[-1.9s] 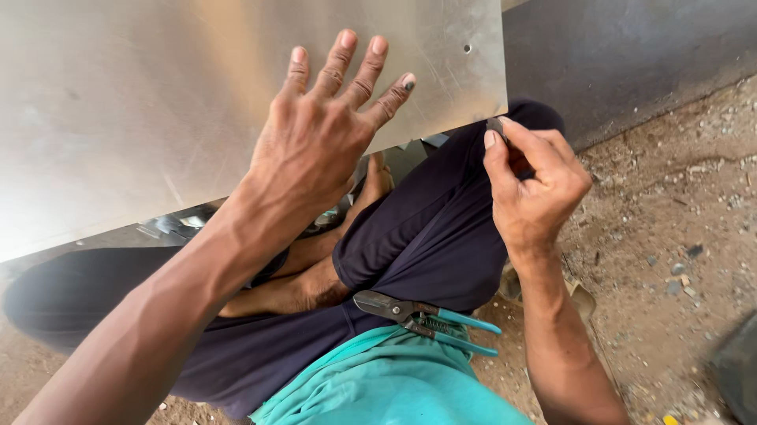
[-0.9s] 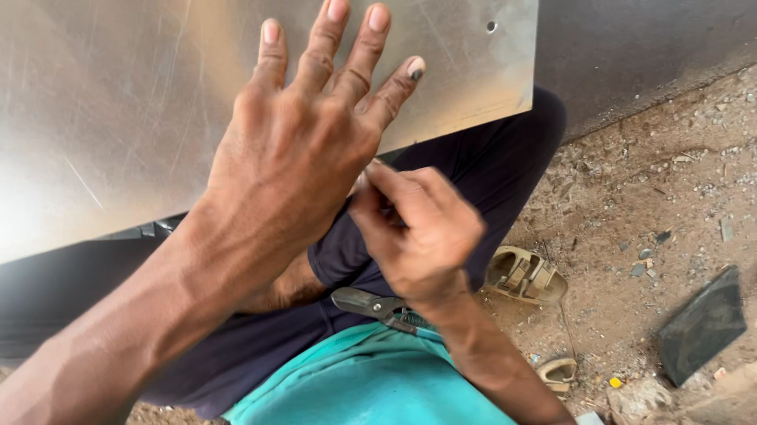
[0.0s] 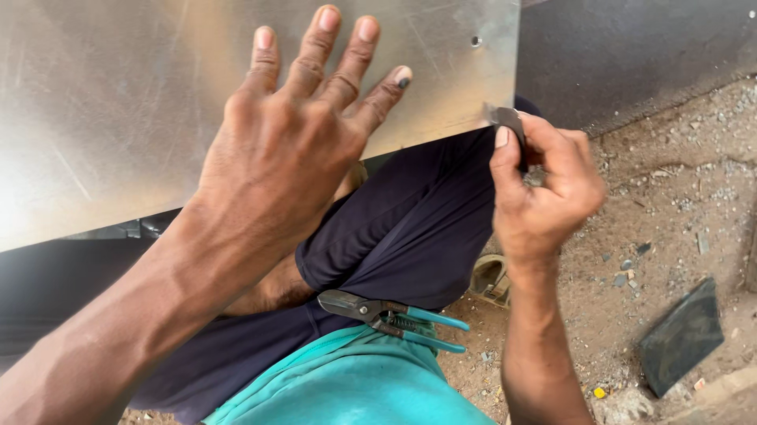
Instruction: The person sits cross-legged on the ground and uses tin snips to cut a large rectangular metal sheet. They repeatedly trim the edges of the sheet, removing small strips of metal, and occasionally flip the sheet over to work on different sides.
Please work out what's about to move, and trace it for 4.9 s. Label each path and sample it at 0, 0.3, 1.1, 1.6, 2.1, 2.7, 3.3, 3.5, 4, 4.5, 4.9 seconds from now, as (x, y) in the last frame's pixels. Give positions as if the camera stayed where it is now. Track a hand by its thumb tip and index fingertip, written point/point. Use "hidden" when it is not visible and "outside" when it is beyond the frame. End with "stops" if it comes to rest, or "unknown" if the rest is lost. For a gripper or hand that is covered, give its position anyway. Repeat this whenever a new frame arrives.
large rectangular metal sheet: (225, 83) (219, 96) (207, 202) (168, 321) (181, 291) (158, 340) (189, 319) (206, 278) (228, 247) (203, 242) (207, 247)
teal-handled tin snips: (388, 318) (388, 318) (388, 318) (489, 324) (396, 279) (379, 263) (405, 240) (424, 239) (462, 281) (394, 261) (396, 262)
small dark notched marking gauge: (511, 128) (511, 135) (469, 221) stops
left hand: (347, 139)/(399, 75) (342, 138)/(412, 74) (374, 212)/(386, 200) (152, 390)/(157, 362) (233, 364)/(251, 318) (199, 374)/(202, 336) (173, 367)/(203, 323) (238, 320)/(261, 278) (291, 280)/(320, 258) (327, 241)/(344, 220) (327, 250)/(344, 233)
right hand: (505, 129)/(516, 119) (500, 135)/(513, 122) (464, 374)/(463, 328) (471, 363)/(462, 354) (435, 362)/(397, 318) (411, 339)/(391, 305) (450, 297)/(448, 291) (461, 325)/(444, 313) (464, 360)/(447, 347) (378, 372)/(355, 318) (370, 363)/(352, 307)

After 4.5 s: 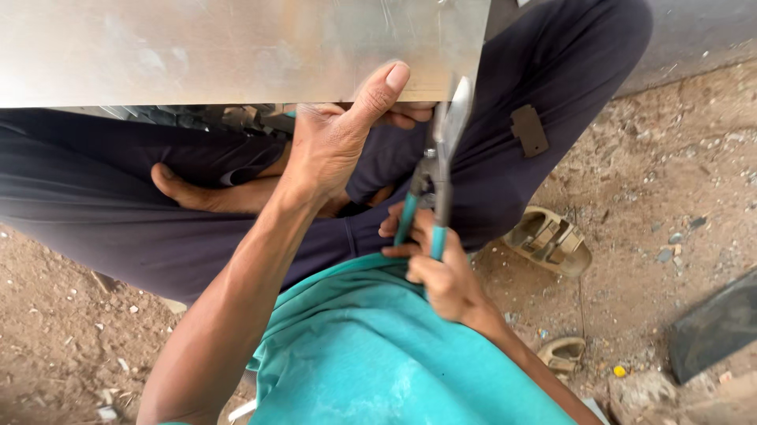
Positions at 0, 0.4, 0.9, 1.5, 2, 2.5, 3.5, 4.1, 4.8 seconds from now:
large rectangular metal sheet: (242, 50) (248, 55) (253, 54) (248, 45) (210, 37) (175, 22) outside outside (245, 48)
teal-handled tin snips: (435, 171) (435, 167) (435, 158) (436, 131) (500, 186) (471, 193) (505, 105) (479, 157) (398, 147)
metal offcut strip: hidden hidden hidden hidden (485, 67) outside hidden hidden hidden
left hand: (397, 76)/(412, 72) (397, 85)/(413, 81) (386, 100)/(392, 91) (384, 104)/(390, 98) (410, 123)/(408, 109) (483, 57)/(481, 13) (555, 25)/(544, 13) (533, 27)/(517, 42) (271, 151)/(235, 97)
right hand: (414, 269)/(392, 213) (407, 256)/(391, 199) (400, 230)/(386, 207) (390, 198)/(381, 184) (479, 257)/(471, 251) (449, 264)/(440, 253) (460, 186)/(449, 158) (455, 234)/(467, 235) (467, 204)/(418, 170)

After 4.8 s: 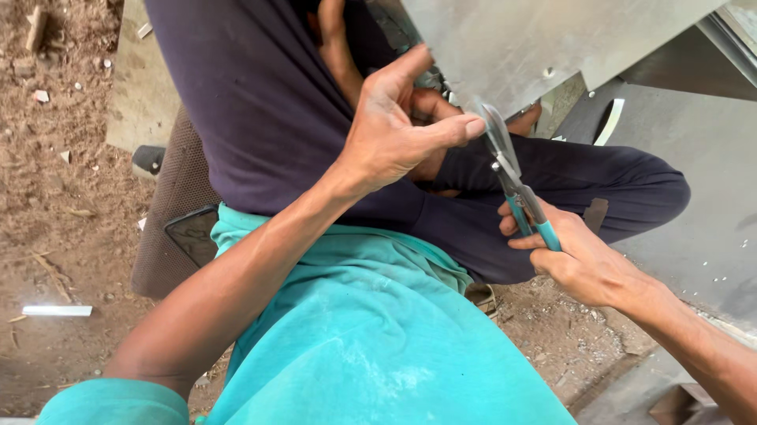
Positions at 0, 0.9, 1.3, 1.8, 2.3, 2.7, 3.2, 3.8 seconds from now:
large rectangular metal sheet: (544, 41) (541, 42) (472, 14) (530, 20) (519, 13) (508, 22) (522, 16) outside
teal-handled tin snips: (516, 183) (513, 168) (518, 231) (521, 202) (527, 196) (530, 208) (531, 212) (532, 196)
left hand: (478, 124)/(471, 59) (452, 136)/(460, 104) (458, 89)/(450, 94) (599, 132)/(597, 123) (591, 122)/(587, 111) (577, 118)/(572, 113) (585, 113)/(576, 110) (601, 124)/(586, 111)
right hand: (540, 258)/(502, 208) (536, 231)/(530, 221) (504, 289)/(488, 265) (474, 255)/(469, 227) (472, 239)/(466, 223) (511, 269)/(501, 240) (520, 273)/(509, 264) (491, 247)/(483, 248)

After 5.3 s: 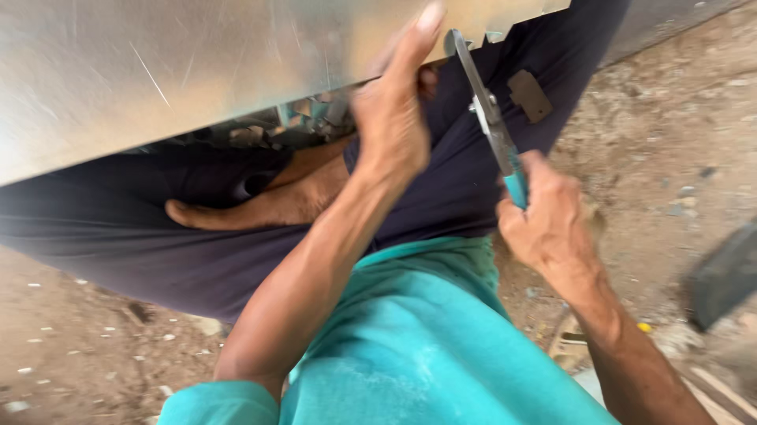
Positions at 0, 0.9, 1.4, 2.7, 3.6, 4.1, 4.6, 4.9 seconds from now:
large rectangular metal sheet: (219, 59) (233, 43) (210, 5) (239, 19) (217, 56) (179, 74) (179, 68) (217, 51)
teal-handled tin snips: (490, 120) (482, 192) (485, 190) (481, 210) (424, 122) (384, 133) (443, 133) (436, 192)
left hand: (438, 40)/(437, 31) (472, 46)/(465, 42) (459, 48)/(462, 53) (188, 116)/(212, 118) (272, 81)/(310, 79) (348, 59)/(352, 42) (338, 46)/(348, 35) (388, 70)/(389, 55)
right hand: (507, 203)/(510, 187) (476, 256)/(469, 253) (478, 255)/(472, 250) (491, 264)/(502, 252) (494, 183)/(479, 168) (376, 245)/(356, 209) (481, 201)/(491, 194) (448, 264)/(436, 249)

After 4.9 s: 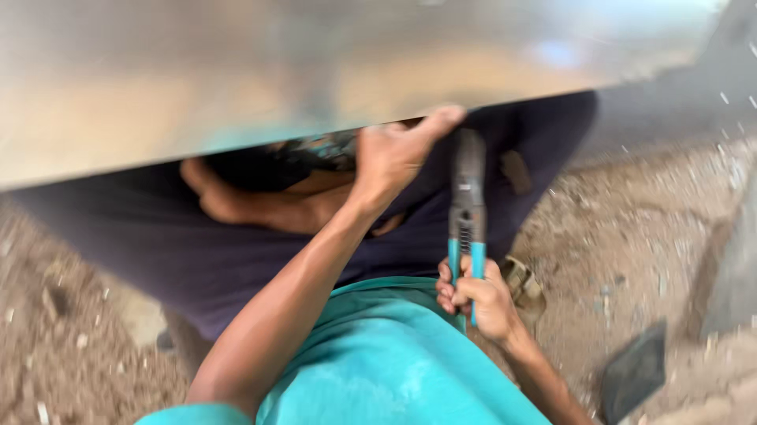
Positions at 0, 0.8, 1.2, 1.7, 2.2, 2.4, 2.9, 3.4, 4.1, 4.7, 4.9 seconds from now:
large rectangular metal sheet: (319, 65) (147, 100) (134, 117) (147, 103) (103, 140) (116, 135) (135, 68) outside (162, 141) (155, 86) (176, 91)
teal-handled tin snips: (467, 218) (386, 183) (292, 152) (323, 111) (288, 152) (266, 154) (433, 244) (379, 255) stops
small dark notched marking gauge: (515, 171) (515, 171) (515, 171) (515, 171) (515, 171) (515, 171) (515, 171) (515, 171) (515, 171) (386, 61) hidden
left hand: (459, 114)/(450, 105) (179, 148)/(186, 143) (159, 143)/(190, 121) (168, 126)/(190, 106) (251, 102)/(252, 86) (255, 105)/(261, 91) (262, 69)/(267, 64) (76, 184)/(99, 184) (204, 312)/(201, 328) (290, 140)/(305, 137) (300, 140)/(319, 146)
right hand: (458, 287)/(446, 274) (417, 247)/(407, 236) (385, 187)/(362, 173) (420, 139)/(425, 135) (298, 240)/(300, 242) (281, 231)/(282, 209) (470, 284)/(470, 275) (350, 100)/(347, 105) (356, 150)/(366, 166) (359, 68)/(357, 52) (381, 90)/(354, 88)

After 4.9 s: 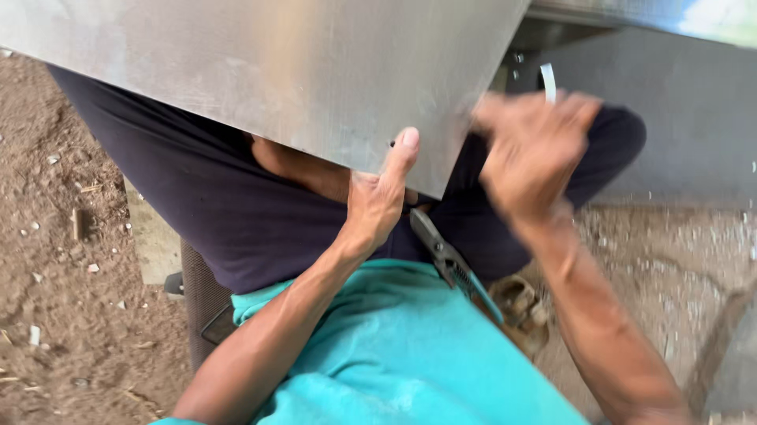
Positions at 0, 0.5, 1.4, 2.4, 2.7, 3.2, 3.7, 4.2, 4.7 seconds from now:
large rectangular metal sheet: (302, 71) (275, 59) (282, 74) (282, 39) (339, 28) (419, 28) (423, 50) (390, 56) (235, 57)
teal-handled tin snips: (452, 262) (452, 262) (452, 262) (452, 262) (443, 266) (526, 221) (532, 189) (456, 242) (328, 193)
small dark notched marking gauge: hidden hidden (496, 66) (508, 213) (474, 175) (474, 175) (474, 175) hidden hidden
left hand: (408, 143)/(413, 150) (408, 145)/(406, 137) (408, 149)/(410, 179) (405, 133)/(396, 144) (424, 111)/(426, 126) (538, 108)/(528, 113) (536, 117)/(523, 113) (387, 142)/(368, 106) (235, 177)/(241, 168)
right hand: (507, 116)/(482, 109) (496, 155)/(482, 139) (510, 67)/(505, 65) (518, 236)/(511, 221) (469, 321)/(482, 294) (511, 280)/(481, 243) (517, 252)/(498, 239) (477, 291)/(461, 289) (390, 249)/(362, 220)

